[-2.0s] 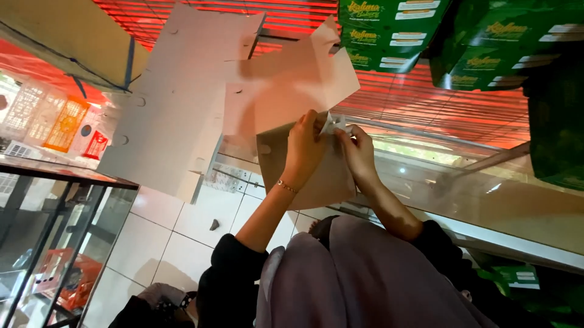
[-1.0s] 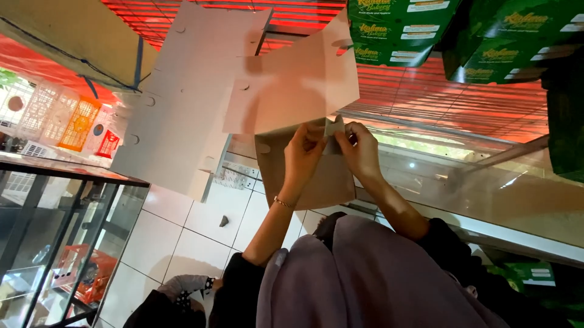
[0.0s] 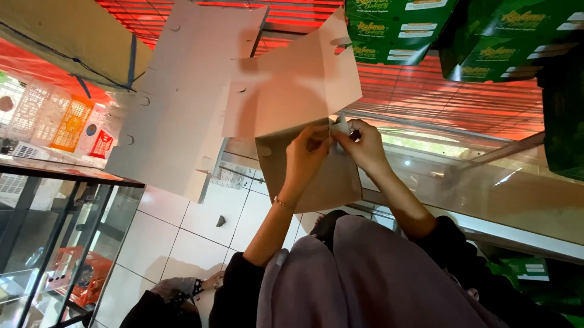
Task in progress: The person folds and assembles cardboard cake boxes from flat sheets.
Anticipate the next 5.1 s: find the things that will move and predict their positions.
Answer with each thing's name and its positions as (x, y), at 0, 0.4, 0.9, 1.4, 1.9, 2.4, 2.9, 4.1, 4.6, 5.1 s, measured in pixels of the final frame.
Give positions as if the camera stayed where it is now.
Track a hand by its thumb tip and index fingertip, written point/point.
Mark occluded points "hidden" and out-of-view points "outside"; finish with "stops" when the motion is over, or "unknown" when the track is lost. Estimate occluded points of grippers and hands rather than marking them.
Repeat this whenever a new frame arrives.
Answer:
green cardboard cake box: (299, 122) (301, 123) (311, 123) (311, 128) (310, 133) (298, 116) (294, 126) (299, 132) (306, 128) (308, 120)
left hand: (328, 140)/(326, 132) (328, 134)/(331, 129) (336, 141)/(338, 124) (248, 111)/(239, 109) (246, 109)/(245, 95) (228, 103)/(223, 101) (231, 112)/(232, 106) (226, 116)/(229, 113) (254, 119)/(250, 118) (262, 127)/(254, 120)
right hand: (335, 134)/(337, 133) (346, 128)/(349, 134) (347, 133)/(362, 131) (353, 135)/(362, 135) (358, 127)/(369, 128) (313, 116)/(336, 117) (178, 55)/(196, 47) (273, 109)/(275, 91) (275, 126)/(278, 112) (277, 131)/(276, 119)

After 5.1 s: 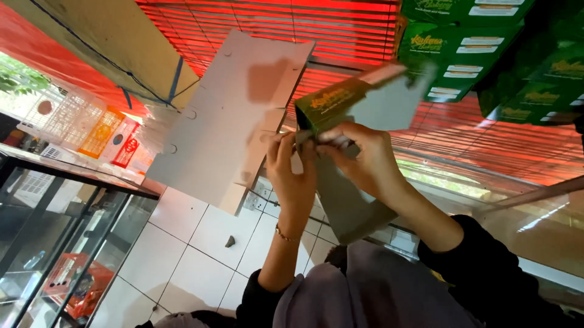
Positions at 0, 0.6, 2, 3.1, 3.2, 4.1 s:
green cardboard cake box: (354, 141) (347, 144) (330, 139) (311, 130) (311, 130) (304, 130)
left hand: (308, 143)/(302, 136) (303, 154)/(293, 138) (350, 153)/(341, 130) (331, 144)/(327, 134) (334, 145)/(329, 135) (332, 147)/(326, 146)
right hand: (323, 148)/(323, 137) (315, 142)/(310, 131) (388, 140)/(389, 131) (361, 143)/(370, 139) (356, 143)/(364, 141) (348, 142)/(353, 141)

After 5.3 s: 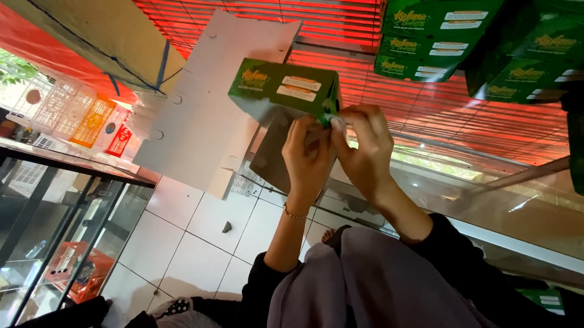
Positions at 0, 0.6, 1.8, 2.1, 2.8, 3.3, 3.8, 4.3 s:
green cardboard cake box: (287, 115) (292, 114) (310, 116) (306, 113) (315, 147) (319, 151) (319, 151) (323, 149)
left hand: (325, 132)/(317, 117) (320, 117)/(320, 106) (273, 127)/(242, 119) (269, 136)/(255, 106) (273, 156)/(267, 128) (262, 169)/(266, 151) (272, 168)/(272, 152) (289, 174)/(277, 156)
right hand: (335, 121)/(341, 117) (327, 129)/(344, 107) (355, 85)/(370, 85) (346, 98)/(366, 61) (363, 132)/(345, 103) (379, 150)/(362, 123) (361, 188)/(358, 127) (376, 163)/(361, 120)

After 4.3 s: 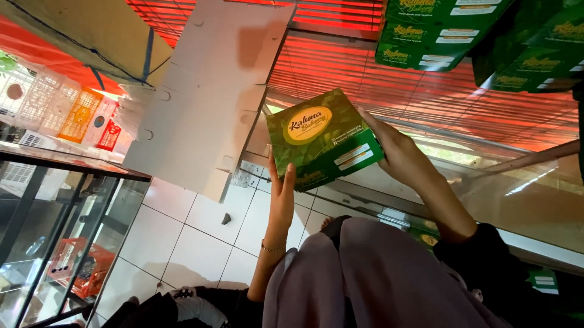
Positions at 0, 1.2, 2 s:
left hand: (288, 166)/(275, 147) (313, 180)/(283, 150) (310, 176)/(287, 150)
right hand: (377, 152)/(362, 108) (379, 161)/(371, 131) (374, 154)/(371, 141)

